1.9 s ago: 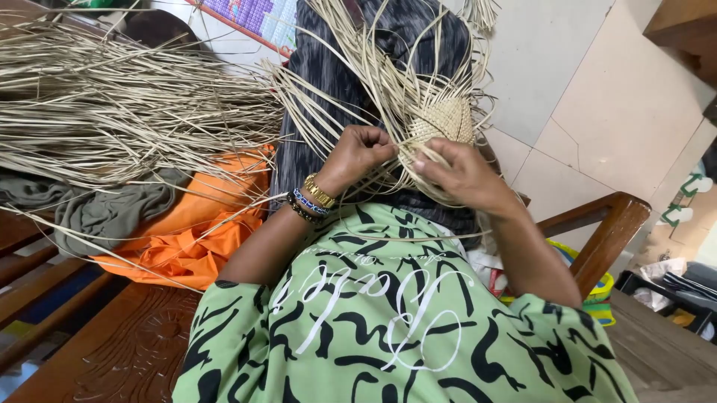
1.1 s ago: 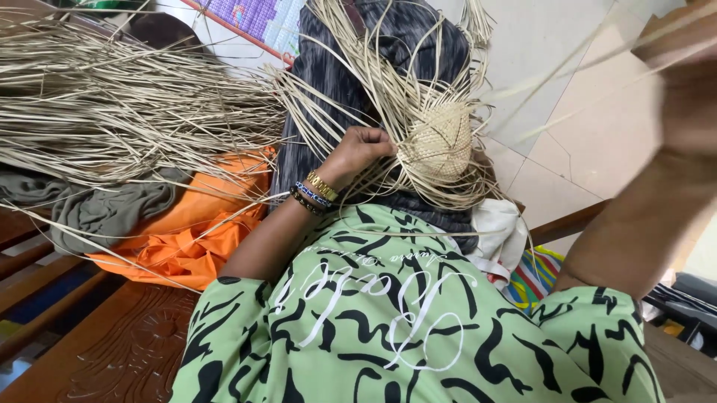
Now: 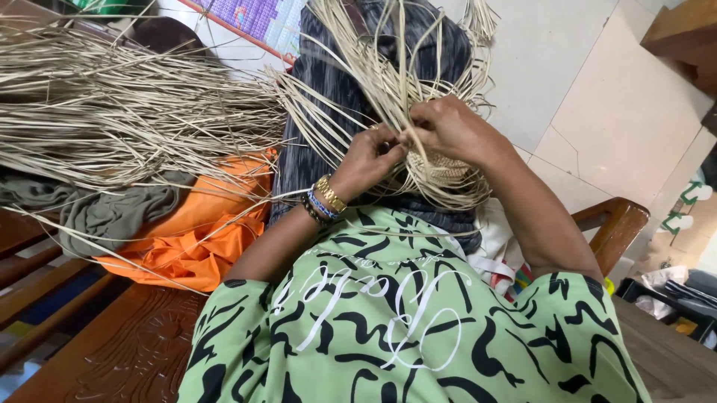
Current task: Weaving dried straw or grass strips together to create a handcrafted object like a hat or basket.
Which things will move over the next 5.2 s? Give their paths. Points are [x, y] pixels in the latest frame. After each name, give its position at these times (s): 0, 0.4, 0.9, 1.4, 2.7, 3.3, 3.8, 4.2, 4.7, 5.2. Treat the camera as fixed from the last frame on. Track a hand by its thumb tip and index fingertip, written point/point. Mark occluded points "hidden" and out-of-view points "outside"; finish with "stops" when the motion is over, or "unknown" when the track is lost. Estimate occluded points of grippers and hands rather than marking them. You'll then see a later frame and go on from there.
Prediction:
left hand: [410, 155]/[408, 155] [412, 152]/[408, 158] [408, 151]/[409, 155] [405, 145]/[403, 155] [410, 134]/[409, 132] [415, 128]/[412, 124] [413, 131]/[412, 143] [410, 150]/[414, 150] [409, 143]/[400, 158] [404, 139]/[384, 153]
right hand: [409, 133]/[413, 133] [407, 137]/[412, 133] [412, 141]/[412, 137] [419, 157]/[419, 154] [428, 150]/[422, 146] [391, 180]/[402, 169] [608, 188]/[713, 215] [450, 150]/[456, 160] [406, 173]/[402, 170] [329, 235]/[323, 229]

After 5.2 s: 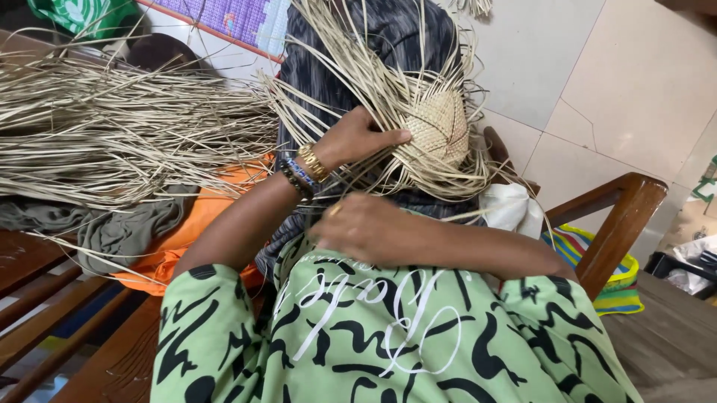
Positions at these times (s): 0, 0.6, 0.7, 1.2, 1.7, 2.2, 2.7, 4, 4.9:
partly woven straw piece: [434, 131] [428, 140] [428, 140] [423, 141] [427, 138] [429, 142] [429, 140] [428, 141] [426, 135]
left hand: [396, 136]/[378, 151] [383, 157]/[388, 164] [385, 156]/[391, 164] [389, 146]/[388, 160] [393, 148]/[390, 150] [392, 148]/[392, 156] [393, 148]/[394, 157] [399, 148]/[400, 151] [398, 141]/[394, 138]
right hand: [324, 241]/[318, 234] [413, 159]/[410, 142] [413, 148]/[401, 131] [400, 125]/[391, 78] [397, 136]/[390, 131] [391, 129]/[388, 124] [401, 132]/[395, 125] [401, 129]/[405, 132] unknown

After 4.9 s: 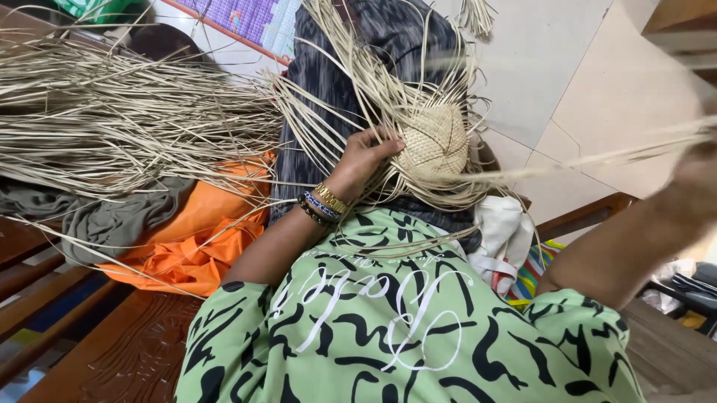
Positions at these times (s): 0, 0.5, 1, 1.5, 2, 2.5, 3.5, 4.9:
left hand: [404, 145]/[401, 142] [411, 147]/[403, 135] [407, 138]/[401, 135] [369, 130]/[368, 138] [391, 121]/[387, 131] [386, 153]/[390, 156] [394, 152]/[394, 155] [394, 153]/[401, 159]

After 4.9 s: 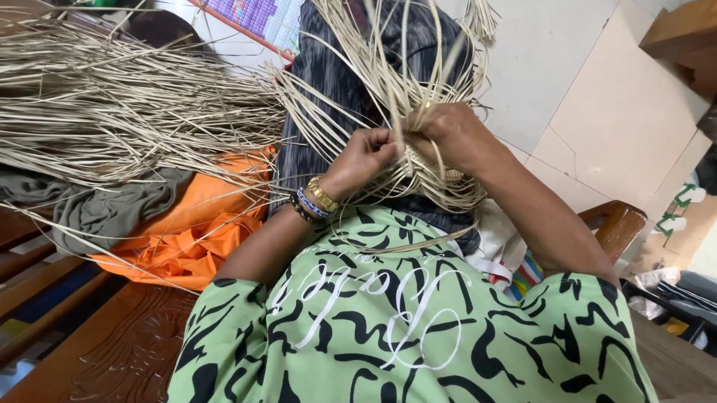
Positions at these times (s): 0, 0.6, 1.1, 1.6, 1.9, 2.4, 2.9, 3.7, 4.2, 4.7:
left hand: [400, 152]/[407, 158] [412, 149]/[410, 157] [415, 152]/[415, 160] [406, 143]/[409, 149] [414, 149]/[413, 156] [405, 139]/[412, 149] [424, 138]/[420, 147] [411, 138]/[400, 154] [418, 142]/[410, 135] [416, 133]/[406, 129]
right hand: [403, 139]/[403, 135] [411, 121]/[404, 130] [417, 136]/[417, 136] [424, 156]/[421, 151] [405, 118]/[408, 100] [426, 166]/[413, 160] [377, 169]/[381, 153] unknown

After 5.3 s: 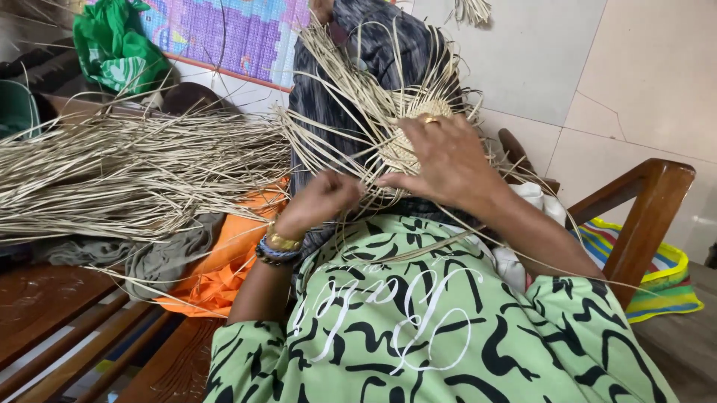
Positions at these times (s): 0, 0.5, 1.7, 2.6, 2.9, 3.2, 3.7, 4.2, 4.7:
partly woven straw piece: [419, 139] [421, 133] [422, 145] [423, 142] [425, 143] [421, 145] [423, 149] stops
left hand: [357, 184]/[360, 199] [375, 150]/[376, 153] [384, 151]/[387, 149] [381, 151]/[381, 149] [379, 150]/[382, 157] [384, 150]/[388, 157] [385, 153]/[388, 155] [386, 146]/[384, 158] [387, 147]/[388, 156]
right hand: [376, 182]/[396, 127] [398, 171]/[417, 160] [383, 151]/[385, 135] [376, 138]/[379, 124] [378, 155]/[383, 148] [379, 143]/[381, 141] [383, 146]/[387, 152] [389, 151]/[386, 148] [393, 153]/[391, 148]

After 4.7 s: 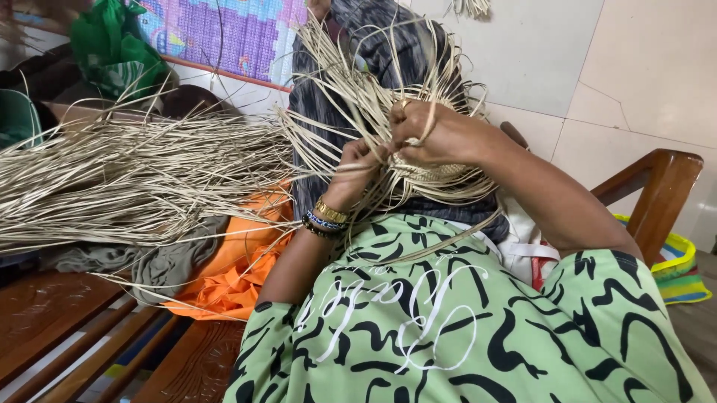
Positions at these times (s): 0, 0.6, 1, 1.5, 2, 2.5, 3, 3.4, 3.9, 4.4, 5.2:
left hand: [390, 147]/[392, 155] [394, 147]/[397, 154] [397, 152]/[400, 154] [408, 150]/[407, 160] [397, 155]/[398, 168] [409, 142]/[407, 147] [398, 149]/[390, 158] [408, 149]/[401, 144] [407, 143]/[398, 140] [364, 176]/[365, 193] [377, 159]/[379, 165]
right hand: [397, 152]/[395, 147] [405, 152]/[402, 156] [391, 147]/[394, 142] [389, 134]/[402, 130] [410, 164]/[407, 162] [387, 200]/[391, 176] [678, 99]/[712, 128] [417, 142]/[407, 134] [387, 155]/[389, 153] [397, 138]/[404, 138] [400, 182]/[418, 179]

